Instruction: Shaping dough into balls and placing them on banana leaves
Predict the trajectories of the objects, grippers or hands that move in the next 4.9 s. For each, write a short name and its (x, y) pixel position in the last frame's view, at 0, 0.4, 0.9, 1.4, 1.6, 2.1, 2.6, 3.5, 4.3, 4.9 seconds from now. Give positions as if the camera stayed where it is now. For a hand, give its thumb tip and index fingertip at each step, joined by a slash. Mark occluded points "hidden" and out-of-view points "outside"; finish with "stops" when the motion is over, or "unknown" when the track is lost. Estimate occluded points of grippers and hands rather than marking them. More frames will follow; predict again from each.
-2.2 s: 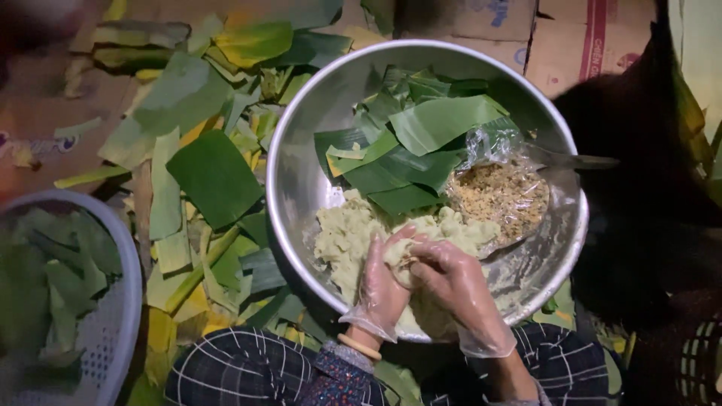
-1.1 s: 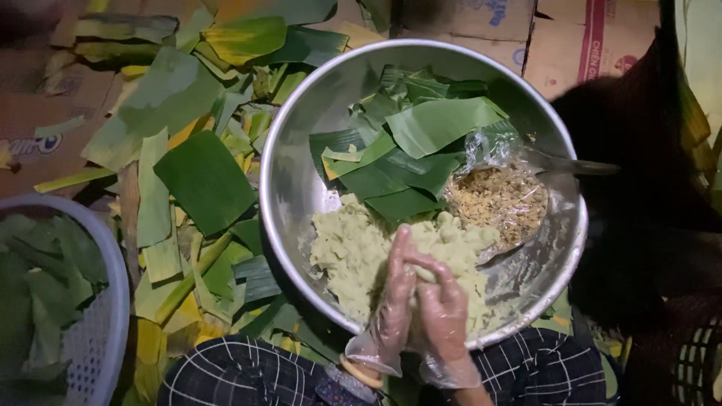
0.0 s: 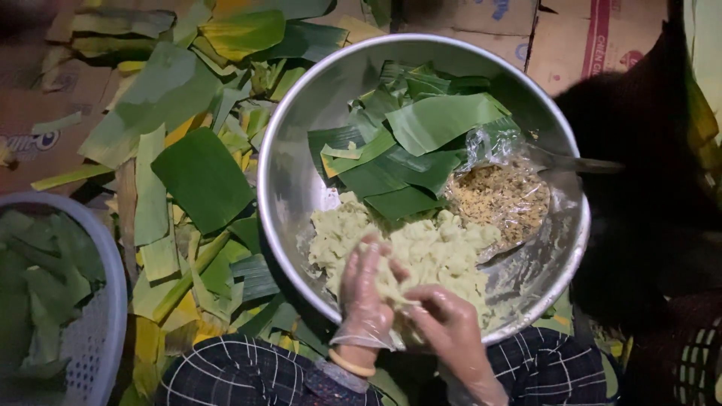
pale green dough ball: (389, 288) (387, 283) (413, 287) (392, 301) (426, 294) (408, 296) (388, 285) (402, 290) (389, 310) (445, 281)
left hand: (378, 240)/(375, 239) (390, 265)/(392, 239) (378, 259)/(405, 231) (385, 309)/(391, 258) (391, 256)/(426, 244) (382, 265)/(416, 256) (391, 260)/(384, 254) (396, 261)/(420, 246) (375, 273)/(384, 246) (382, 260)/(387, 244)
right hand: (409, 308)/(405, 298) (430, 308)/(440, 272) (412, 277)/(415, 258) (404, 284)/(402, 267) (424, 289)/(421, 271) (412, 276)/(427, 232) (393, 307)/(394, 296) (414, 311)/(434, 251) (373, 312)/(371, 281) (460, 269)/(449, 247)

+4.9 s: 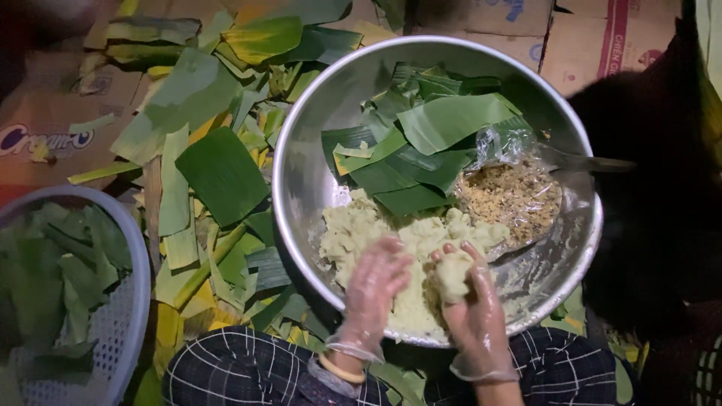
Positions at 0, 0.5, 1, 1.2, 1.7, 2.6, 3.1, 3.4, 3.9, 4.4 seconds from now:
pale green dough ball: (453, 276) (427, 275) (414, 278) (386, 266) (451, 290) (432, 301) (437, 294) (435, 298) stops
dark green banana leaf piece: (341, 139) (341, 139) (341, 139) (341, 139) (345, 147) (349, 157) (333, 155) (333, 155) (333, 155) (321, 134)
left hand: (390, 252)/(396, 238) (420, 288)/(424, 257) (423, 270)/(421, 259) (392, 257)/(395, 244) (354, 151)/(362, 133) (334, 160)/(319, 155) (321, 169)/(309, 145) (347, 167)/(329, 172) (341, 187)/(334, 187) (330, 145)/(311, 146)
right hand: (467, 264)/(458, 243) (431, 281)/(428, 256) (426, 281)/(421, 266) (455, 279)/(468, 246) (461, 272)/(442, 257) (430, 286)/(417, 271) (440, 273)/(425, 261) (437, 275)/(421, 266) (430, 282)/(413, 270) (429, 280)/(414, 269)

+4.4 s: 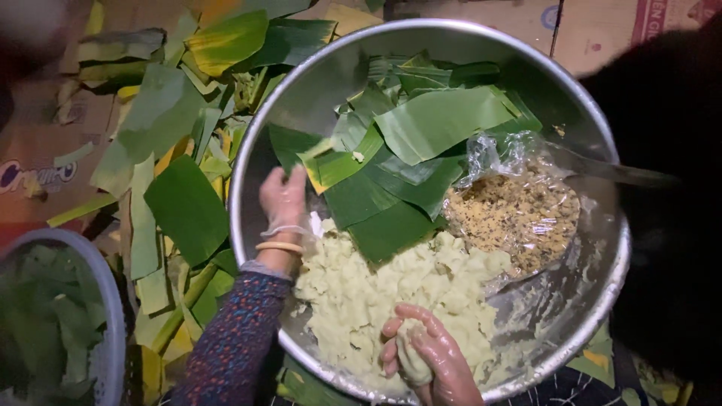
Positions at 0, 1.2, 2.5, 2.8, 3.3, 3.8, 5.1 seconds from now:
pale green dough ball: (414, 351) (375, 329) hidden hidden hidden hidden hidden
dark green banana leaf piece: (297, 150) (393, 286) (382, 301) (384, 331) (360, 316) (139, 364) hidden
left hand: (301, 167)/(283, 167) (344, 293)/(362, 275) (381, 312)/(389, 296) (359, 309)/(385, 300) (371, 307)/(386, 311) (39, 368)/(102, 348) (377, 293)/(389, 292)
right hand: (412, 331)/(397, 313) (378, 366)/(374, 309) (391, 332)/(404, 307) (377, 348)/(367, 320) (389, 354)/(366, 323) (388, 355)/(388, 338) (402, 355)/(413, 322)

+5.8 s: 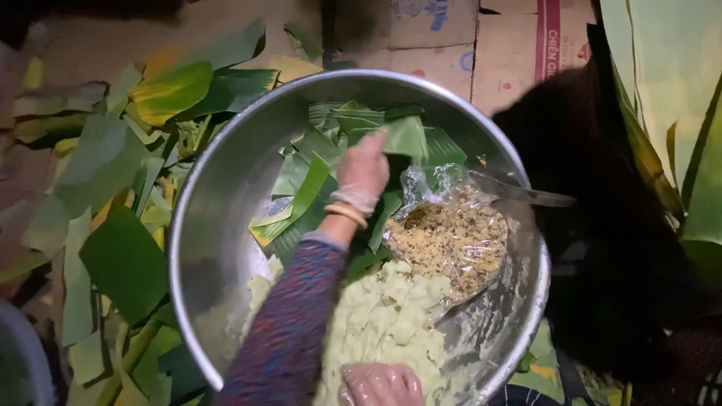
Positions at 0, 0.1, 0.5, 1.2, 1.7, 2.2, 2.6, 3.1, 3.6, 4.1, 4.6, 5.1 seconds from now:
glossy rectangular banana leaf piece: (404, 138) (375, 155) (267, 304) (206, 363) (212, 393) stops
broad square banana leaf piece: hidden hidden (322, 192) (382, 219) (340, 326) (249, 287) (241, 299) (252, 286) (241, 304) (245, 299) stops
left hand: (378, 162)/(388, 138) (348, 164)/(362, 129) (247, 310)/(229, 315) (181, 374)/(164, 391) (237, 355)/(257, 378) (207, 338)/(202, 322) (195, 347)/(160, 317) (195, 334)/(166, 298) (196, 355)/(162, 333) (294, 383)/(308, 360) (286, 374)/(290, 358) (325, 353)/(333, 335)
right hand: (352, 377)/(346, 372) (355, 383)/(347, 370) (376, 378)/(376, 346) (432, 251)/(457, 272) (377, 365)/(375, 367) (341, 366)/(345, 324) (337, 400)/(347, 384) outside outside/(335, 402) outside/(320, 381) outside/(367, 405) outside

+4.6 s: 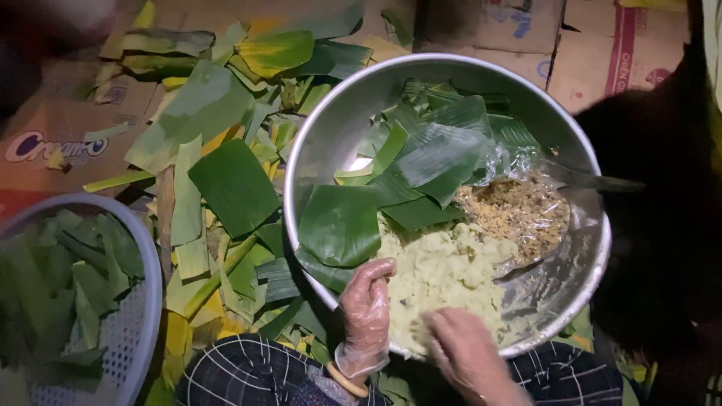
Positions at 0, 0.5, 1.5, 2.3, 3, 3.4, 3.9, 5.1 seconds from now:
pale green dough ball: hidden hidden (416, 287) (410, 282) (420, 294) (408, 275) (405, 275) (409, 285)
left hand: (382, 281)/(394, 264) (411, 273)/(418, 261) (395, 256)/(429, 268) (388, 254)/(414, 254) (432, 279)/(433, 259) (422, 266)/(426, 257) (414, 259)/(424, 259) (398, 256)/(422, 256)
right hand: (424, 335)/(432, 328) (416, 342)/(420, 353) (455, 273)/(460, 240) (403, 342)/(409, 338) (428, 299)/(430, 296) (488, 220)/(486, 213) (493, 211)/(486, 208) (416, 294)/(406, 273)

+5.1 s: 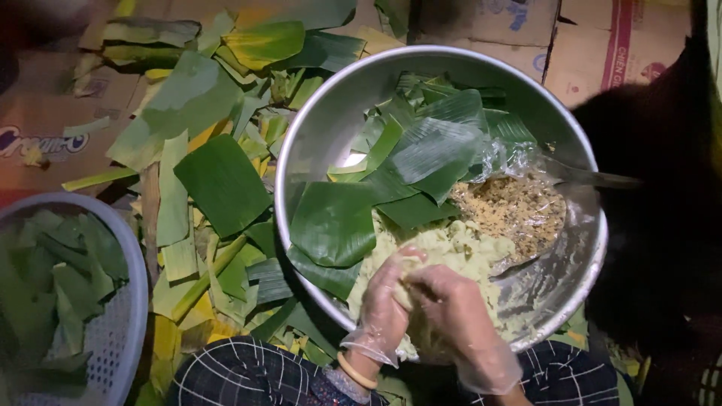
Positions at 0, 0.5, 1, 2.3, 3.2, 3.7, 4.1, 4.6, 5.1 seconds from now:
pale green dough ball: (406, 288) (419, 295) (405, 287) (452, 303) (451, 315) (450, 310) (399, 307) (385, 288) (431, 305)
broad square banana leaf piece: (333, 223) (333, 223) (333, 223) (338, 215) (400, 250) (398, 253) (397, 245) stops
left hand: (394, 258)/(419, 257) (394, 269)/(412, 240) (372, 259)/(403, 245) (359, 267)/(350, 230) (379, 249)/(370, 239) (373, 264)/(356, 251) (391, 281)/(392, 244) (381, 257)/(378, 237) (416, 275)/(424, 234)
right hand: (413, 296)/(402, 274) (415, 295)/(415, 258) (411, 304)/(423, 258) (463, 285)/(450, 270) (452, 296)/(453, 282) (450, 298)/(452, 271) (400, 305)/(388, 265) (402, 318)/(399, 294) (420, 306)/(429, 264)

